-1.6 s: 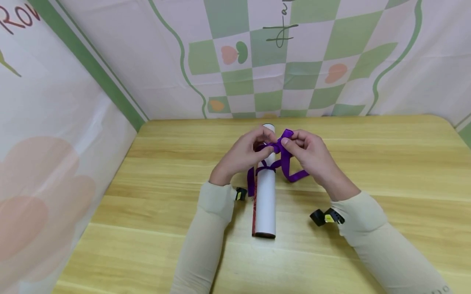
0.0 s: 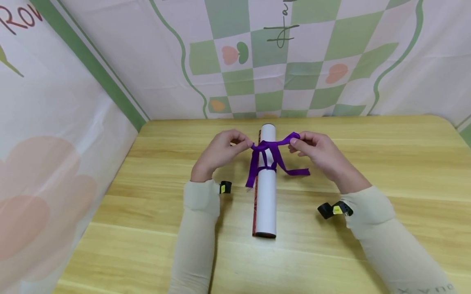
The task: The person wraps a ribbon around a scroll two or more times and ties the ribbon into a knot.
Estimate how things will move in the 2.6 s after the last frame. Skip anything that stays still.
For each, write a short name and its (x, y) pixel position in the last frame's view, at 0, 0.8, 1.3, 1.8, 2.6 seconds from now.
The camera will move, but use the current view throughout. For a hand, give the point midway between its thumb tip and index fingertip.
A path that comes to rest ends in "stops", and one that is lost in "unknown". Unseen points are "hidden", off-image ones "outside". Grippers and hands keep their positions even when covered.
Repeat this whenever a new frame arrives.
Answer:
purple ribbon: (266, 146) (265, 156) (265, 159) (264, 162) (265, 164)
left hand: (261, 144) (249, 154) (242, 158) (239, 161) (236, 164)
right hand: (300, 143) (313, 148) (318, 153) (322, 157) (326, 159)

